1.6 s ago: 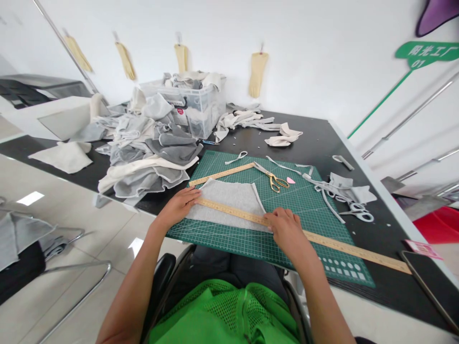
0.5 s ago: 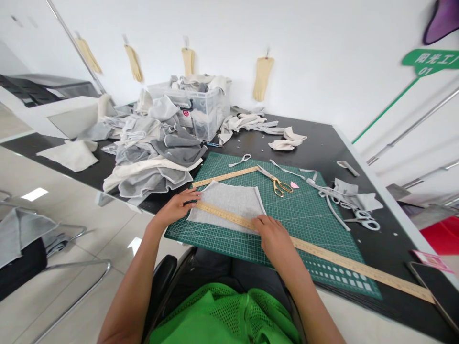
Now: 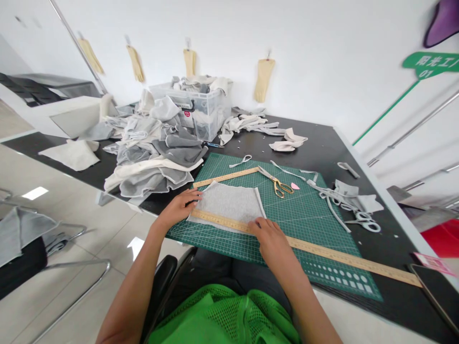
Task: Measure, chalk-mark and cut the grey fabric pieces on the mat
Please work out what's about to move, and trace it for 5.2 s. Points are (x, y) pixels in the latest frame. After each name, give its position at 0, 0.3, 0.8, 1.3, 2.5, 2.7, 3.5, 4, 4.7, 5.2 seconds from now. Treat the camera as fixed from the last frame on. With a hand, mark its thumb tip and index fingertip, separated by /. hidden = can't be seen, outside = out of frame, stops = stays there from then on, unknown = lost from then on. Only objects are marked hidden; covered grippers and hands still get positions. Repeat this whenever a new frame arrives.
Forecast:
long wooden ruler: (290, 242) (290, 241) (288, 241) (290, 239) (290, 237) (290, 237) (285, 232) (287, 234) stops
left hand: (198, 202)/(203, 200) (214, 205)/(210, 201) (230, 228)/(231, 222) (230, 222)/(234, 218) (223, 214)/(226, 217) (225, 215)/(227, 216) (225, 219)/(226, 216) (212, 215)/(214, 213) (195, 211)/(196, 211) (196, 213)/(196, 212)
right hand: (266, 237)/(250, 228) (268, 239)/(249, 228) (273, 232)/(259, 226) (279, 228)/(270, 227) (279, 257)/(271, 234) (279, 259)/(275, 236) (272, 229)/(266, 219) (273, 231)/(266, 227) (277, 233)/(273, 232) (265, 231)/(261, 224)

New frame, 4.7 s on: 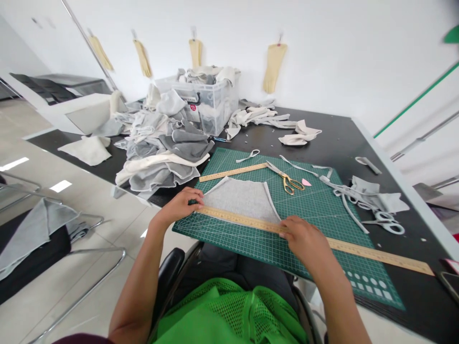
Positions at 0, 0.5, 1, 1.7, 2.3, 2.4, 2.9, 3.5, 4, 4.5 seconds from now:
long wooden ruler: (296, 233) (298, 234) (299, 236) (298, 236) (302, 243) (301, 244) (300, 238) stops
left hand: (201, 207)/(203, 207) (203, 208)/(203, 207) (206, 209)/(206, 209) (243, 220)/(246, 204) (244, 223)/(247, 206) (244, 222)/(247, 206) (245, 221)/(247, 205) (244, 220)/(247, 206) (230, 209)/(236, 199) (221, 202)/(224, 191)
right hand: (287, 231)/(282, 230) (273, 230)/(269, 221) (285, 234)/(272, 226) (286, 232)/(282, 230) (284, 236)/(282, 235) (284, 231)/(278, 228) (285, 224)/(277, 224) (269, 224)/(263, 224) (264, 224)/(260, 225) (265, 225)/(259, 223)

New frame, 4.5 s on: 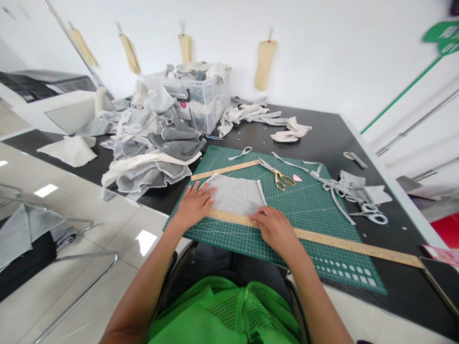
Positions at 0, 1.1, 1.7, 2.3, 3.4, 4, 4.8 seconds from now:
left hand: (212, 200)/(216, 189) (224, 202)/(217, 184) (221, 200)/(211, 181) (220, 201)/(211, 181) (203, 175)/(200, 172) (201, 177)/(199, 172) (197, 178)/(195, 177)
right hand: (256, 220)/(250, 219) (257, 220)/(251, 220) (257, 220)/(252, 220) (221, 235)/(228, 220) (217, 238)/(229, 222) stops

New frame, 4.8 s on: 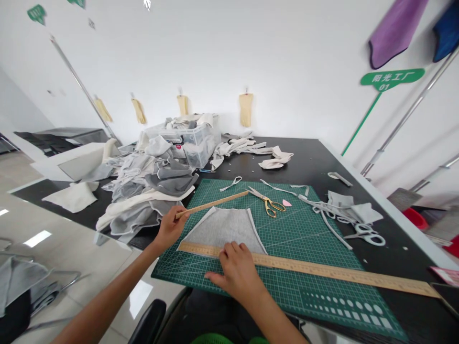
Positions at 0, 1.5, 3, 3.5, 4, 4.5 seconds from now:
long wooden ruler: (293, 266) (291, 266) (281, 263) stops
short wooden ruler: (214, 203) (215, 207) (201, 207) stops
left hand: (186, 213)/(185, 212) (210, 235)/(219, 221) (195, 227)/(202, 218) (192, 228)/(200, 217) (194, 232)/(200, 221) (194, 232)/(200, 220)
right hand: (207, 278)/(221, 260) (210, 272)/(221, 259) (214, 261)/(220, 258) (216, 258)/(220, 259) stops

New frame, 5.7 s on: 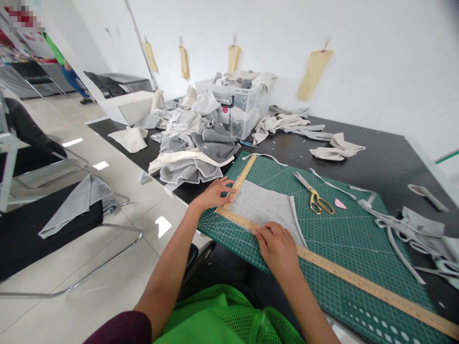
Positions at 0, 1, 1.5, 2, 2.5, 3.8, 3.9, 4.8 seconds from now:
long wooden ruler: (326, 265) (316, 260) (316, 260) (317, 259) (324, 262) (323, 265) (323, 264) (312, 258)

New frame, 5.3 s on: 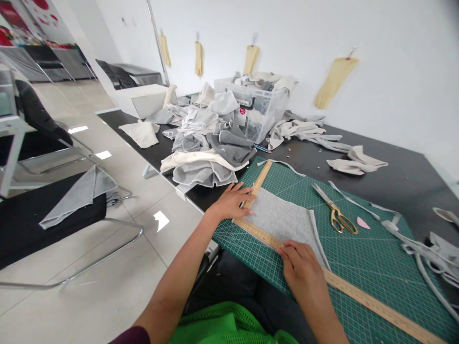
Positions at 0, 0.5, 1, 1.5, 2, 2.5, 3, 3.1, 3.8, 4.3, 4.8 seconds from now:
left hand: (251, 215)/(258, 199) (251, 215)/(257, 198) (251, 215)/(257, 198) (251, 216)/(257, 198) (253, 216)/(257, 198) (253, 217)/(257, 198) (254, 215)/(257, 198) (254, 214)/(257, 198) (252, 203)/(257, 200) (251, 205)/(259, 198) (252, 208)/(258, 200)

